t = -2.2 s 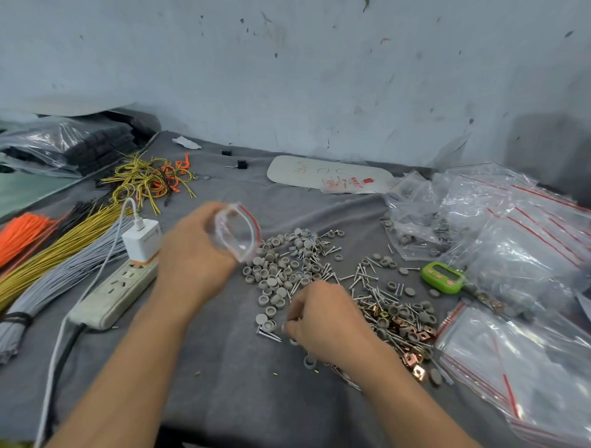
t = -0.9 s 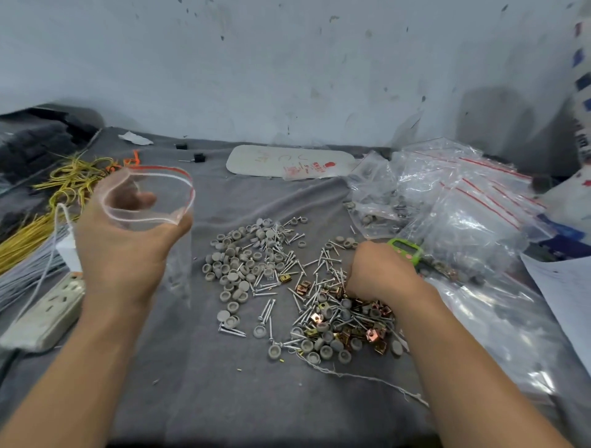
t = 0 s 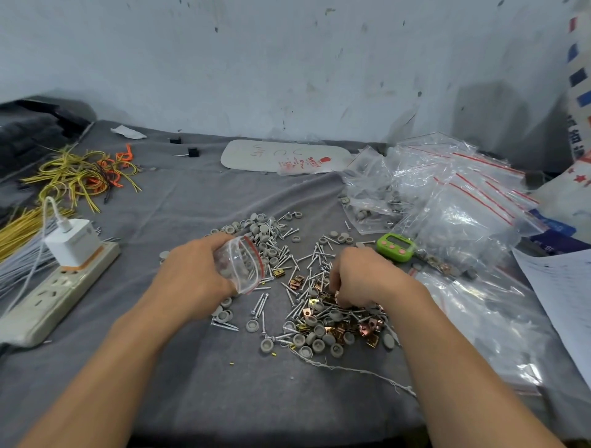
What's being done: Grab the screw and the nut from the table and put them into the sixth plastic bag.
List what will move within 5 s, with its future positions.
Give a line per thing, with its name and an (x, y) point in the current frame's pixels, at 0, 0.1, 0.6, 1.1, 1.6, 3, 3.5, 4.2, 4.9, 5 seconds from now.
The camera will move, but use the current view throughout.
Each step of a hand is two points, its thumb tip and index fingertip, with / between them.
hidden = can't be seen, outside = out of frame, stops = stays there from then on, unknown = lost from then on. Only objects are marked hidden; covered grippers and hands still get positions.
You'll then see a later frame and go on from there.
clear zip bag with red seal: (235, 265) (236, 265) (241, 272) (178, 287) (178, 287) (242, 282) (248, 274) (176, 231) (257, 252) (261, 263)
square brass clip nut: hidden hidden (312, 268) (297, 254) hidden (276, 273) hidden hidden hidden hidden
left hand: (245, 282)/(243, 246) (247, 281)/(244, 244) (277, 310)/(269, 222) (298, 262)/(299, 262) (297, 269)/(295, 252) (253, 308)/(265, 246) (256, 303)/(275, 225) (169, 194)/(163, 174) (271, 287)/(267, 227) (277, 295)/(277, 247)
right hand: (340, 295)/(334, 289) (334, 289)/(327, 285) (316, 263)/(313, 273) (302, 256)/(295, 264) (313, 277)/(310, 285) (283, 288)/(280, 283) (260, 265)/(247, 264) (312, 291)/(305, 286) (276, 250)/(277, 248) (275, 250)/(268, 248)

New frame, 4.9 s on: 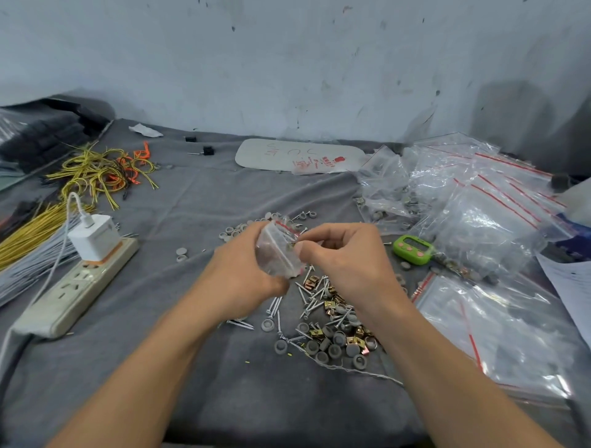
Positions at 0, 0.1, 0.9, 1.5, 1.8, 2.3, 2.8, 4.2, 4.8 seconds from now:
clear zip bag with red seal: (275, 251) (279, 263) (204, 238) (271, 258) (273, 265) (273, 265) (206, 280) (206, 280) (277, 278)
square brass clip nut: hidden hidden hidden (314, 269) (316, 266) (306, 257) (310, 253) (304, 254) hidden
left hand: (288, 287)/(285, 226) (294, 295)/(294, 247) (219, 219)/(216, 203) (280, 273)/(276, 242) (280, 282)/(277, 252) (282, 281)/(279, 245) (314, 283)/(307, 222) (329, 272)/(325, 239) (286, 298)/(297, 215)
right hand: (295, 250)/(295, 248) (293, 249)/(286, 248) (336, 291)/(332, 284) (317, 272)/(313, 266) (320, 275)/(311, 262) (306, 268)/(308, 251) (308, 260)/(312, 248) (317, 260)/(309, 257) (296, 263)/(299, 269)

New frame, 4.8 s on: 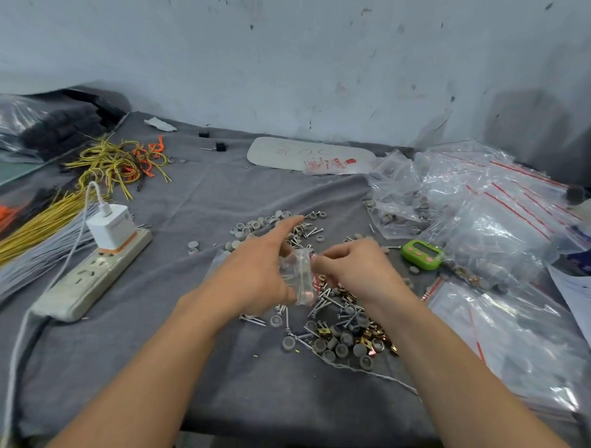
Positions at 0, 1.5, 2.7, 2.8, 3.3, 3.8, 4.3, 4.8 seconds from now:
clear zip bag with red seal: (288, 275) (287, 239) (261, 246) (272, 259) (282, 260) (285, 253) (287, 260) (307, 275)
square brass clip nut: hidden hidden (299, 270) (303, 254) hidden hidden hidden hidden
left hand: (296, 295)/(309, 214) (307, 268)/(291, 185) (274, 268)/(264, 199) (274, 276)/(277, 208) (295, 288)/(303, 212) (288, 278)/(294, 209) (300, 284)/(297, 214) (310, 295)/(318, 226)
right hand: (306, 262)/(309, 267) (315, 240)/(314, 229) (305, 275)/(299, 270) (304, 262)/(299, 251) (282, 273)/(279, 259) (317, 336)/(309, 325) (363, 291)/(347, 287) (359, 347)/(360, 331)

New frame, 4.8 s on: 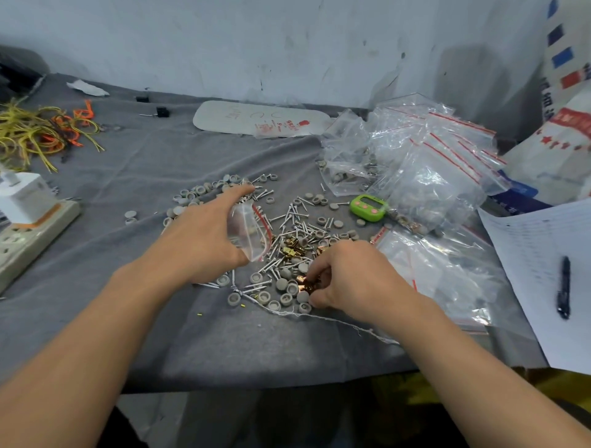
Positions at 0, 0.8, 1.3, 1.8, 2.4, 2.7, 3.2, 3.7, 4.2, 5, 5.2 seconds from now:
clear zip bag with red seal: (248, 231) (257, 237) (209, 185) (208, 207) (233, 218) (236, 221) (235, 219) (235, 221) (239, 229) (235, 218) (235, 221)
square brass clip nut: (307, 285) (285, 236) hidden hidden hidden hidden hidden hidden hidden hidden hidden
left hand: (253, 251)/(258, 182) (261, 259)/(269, 186) (246, 201)/(183, 117) (207, 159)/(184, 140) (203, 177)/(195, 187) (202, 180)/(195, 185) (205, 178)/(203, 178) (218, 180)/(223, 185) (236, 191)/(241, 188) (215, 175)/(222, 182) (207, 174)/(211, 186)
right hand: (305, 296)/(306, 281) (290, 243)/(281, 234) (243, 190)/(242, 189) (239, 166)/(238, 192) (268, 182)/(263, 180) (271, 188)/(271, 186) (266, 177)/(259, 178) (252, 183)/(246, 186) (237, 189)/(239, 190) (248, 186)/(246, 183) (254, 182)/(253, 181)

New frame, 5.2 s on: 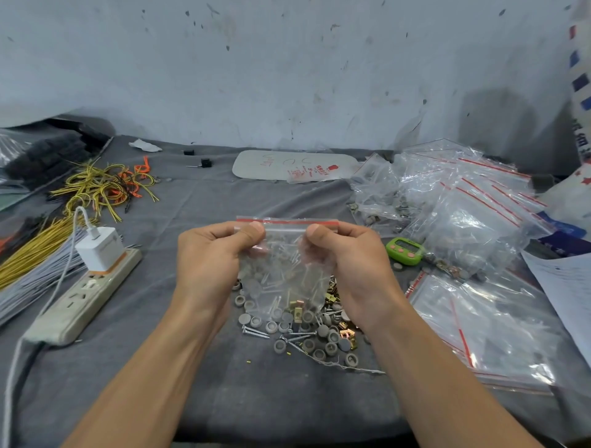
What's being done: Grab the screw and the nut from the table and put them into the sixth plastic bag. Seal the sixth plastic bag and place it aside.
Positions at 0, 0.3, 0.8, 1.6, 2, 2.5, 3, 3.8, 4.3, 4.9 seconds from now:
clear zip bag with red seal: (285, 272) (286, 270) (286, 281) (283, 274) (286, 250) (305, 223) (307, 262) (318, 255) (306, 257) (300, 256)
left hand: (261, 229)/(264, 240) (252, 222)/(264, 227) (291, 242)/(288, 238) (258, 228)/(262, 237) (252, 211)/(260, 228) (296, 262)/(298, 259) (300, 277)/(309, 267) (317, 284)/(321, 267) (297, 265)/(312, 265) (304, 288)/(312, 269)
right hand: (302, 235)/(302, 235) (311, 231)/(304, 236) (288, 243)/(286, 245) (307, 234)/(309, 238) (305, 259)/(295, 273) (315, 277)/(308, 266) (326, 251)/(319, 264) (326, 279)/(323, 265) (327, 273)/(320, 255) (326, 272)/(319, 259)

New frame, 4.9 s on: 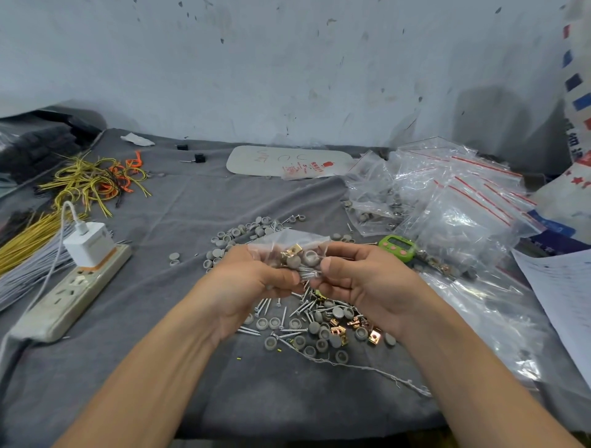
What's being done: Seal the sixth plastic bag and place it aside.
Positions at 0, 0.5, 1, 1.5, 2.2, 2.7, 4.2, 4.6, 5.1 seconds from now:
clear zip bag with red seal: (291, 253) (291, 255) (291, 258) (288, 251) (344, 232) (462, 213) (480, 226) stops
empty clear zip bag: hidden hidden hidden hidden (490, 306) (490, 306) (430, 217) (368, 280) (329, 284)
left hand: (295, 285)/(303, 266) (285, 302)/(304, 271) (295, 280)/(309, 259) (292, 288)/(307, 260) (331, 243)/(343, 230) (434, 241)/(440, 221) (344, 224)/(362, 214) (304, 259)/(313, 249) (284, 252)/(288, 237)
right hand: (317, 269)/(310, 257) (320, 267)/(317, 253) (319, 269)/(314, 257) (315, 282)/(304, 263) (360, 250)/(355, 243) (497, 223)/(490, 217) (460, 310)/(463, 315) (405, 212)/(351, 236) (416, 229)/(405, 204)

